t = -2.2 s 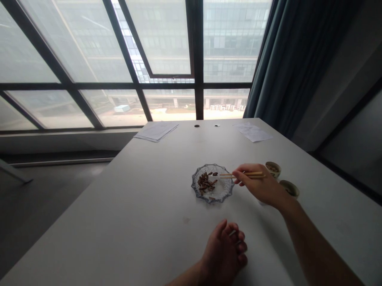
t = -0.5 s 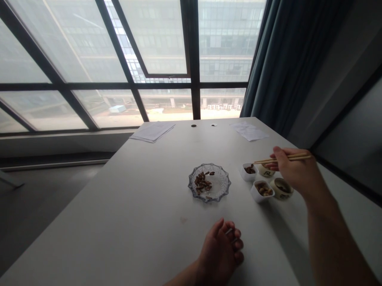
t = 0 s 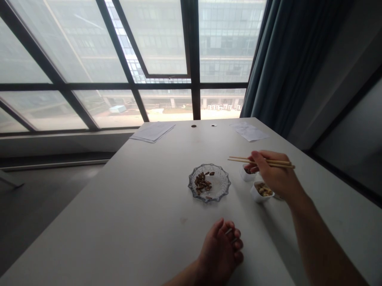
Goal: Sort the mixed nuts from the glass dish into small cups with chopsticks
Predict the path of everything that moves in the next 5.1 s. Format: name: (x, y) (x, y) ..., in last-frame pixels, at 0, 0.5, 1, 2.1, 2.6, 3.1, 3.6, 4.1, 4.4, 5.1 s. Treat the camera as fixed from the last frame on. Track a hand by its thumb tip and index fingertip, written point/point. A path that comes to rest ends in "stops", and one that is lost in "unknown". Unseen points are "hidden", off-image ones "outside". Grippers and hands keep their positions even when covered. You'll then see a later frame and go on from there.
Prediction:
pair of wooden chopsticks: (261, 162) (231, 174) (230, 175) hidden (278, 157) (236, 174) (234, 175) (233, 174) (263, 162) (273, 159)
small dark brown nut: (213, 174) (213, 174) (213, 174) (213, 174) (213, 174) (213, 174) (214, 176) (215, 176) (233, 159) hidden
right hand: (251, 153)/(248, 160) (223, 171)/(224, 178) (224, 172)/(226, 181) unknown

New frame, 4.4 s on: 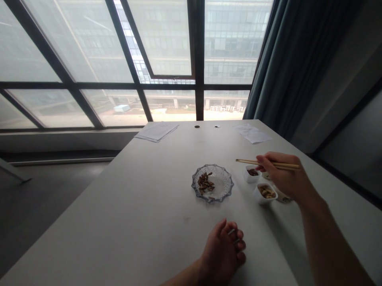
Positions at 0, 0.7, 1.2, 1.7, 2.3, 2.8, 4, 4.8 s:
pair of wooden chopsticks: (267, 164) (277, 160) (231, 177) (230, 176) (294, 158) (280, 162) (231, 178) (292, 160)
small dark brown nut: (210, 174) (210, 174) (210, 174) (212, 175) (255, 157) hidden hidden hidden
small dark brown nut: hidden hidden hidden hidden hidden (212, 183) (212, 182) (257, 162)
right hand: (258, 158)/(258, 168) (266, 153)/(265, 160) (224, 174)/(228, 183) (225, 172)/(228, 184) (283, 145)/(280, 155) (271, 153)/(272, 162) (226, 171)/(230, 183) (281, 148)/(280, 155)

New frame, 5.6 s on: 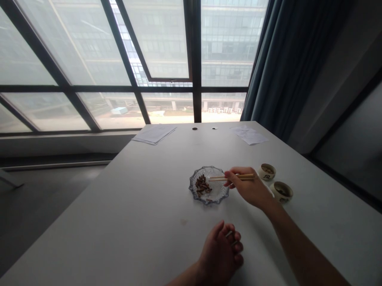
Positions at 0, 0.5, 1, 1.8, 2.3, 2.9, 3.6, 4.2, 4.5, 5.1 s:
pair of wooden chopsticks: (232, 178) (226, 180) (247, 170) (278, 163) (234, 181) (225, 183) (287, 161) (281, 161) (257, 168) (228, 185)
small dark brown nut: hidden (207, 183) (218, 170) hidden hidden hidden hidden hidden hidden hidden
small dark brown nut: hidden hidden hidden hidden hidden (206, 187) (253, 161) hidden hidden hidden
right hand: (226, 172)/(227, 182) (220, 174)/(221, 185) (240, 160)/(238, 168) (266, 154)/(267, 161) (226, 174)/(227, 185) (219, 175)/(219, 187) (278, 148)/(276, 158) (269, 151)/(268, 159) (247, 161)/(244, 168) (221, 180)/(224, 191)

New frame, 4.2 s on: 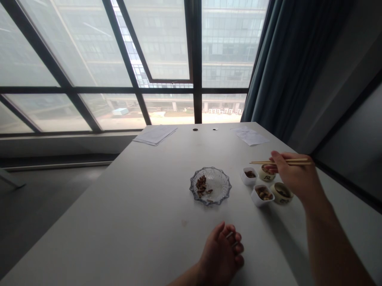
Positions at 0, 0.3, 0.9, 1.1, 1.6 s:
pair of wooden chopsticks: (281, 162) (257, 169) (229, 185) (229, 185) (270, 166)
small dark brown nut: (209, 191) (209, 191) (209, 191) (210, 190) (235, 162)
right hand: (269, 153)/(269, 160) (247, 162)/(245, 168) (221, 180)/(225, 192) (222, 178)/(226, 190) (258, 157)/(257, 163)

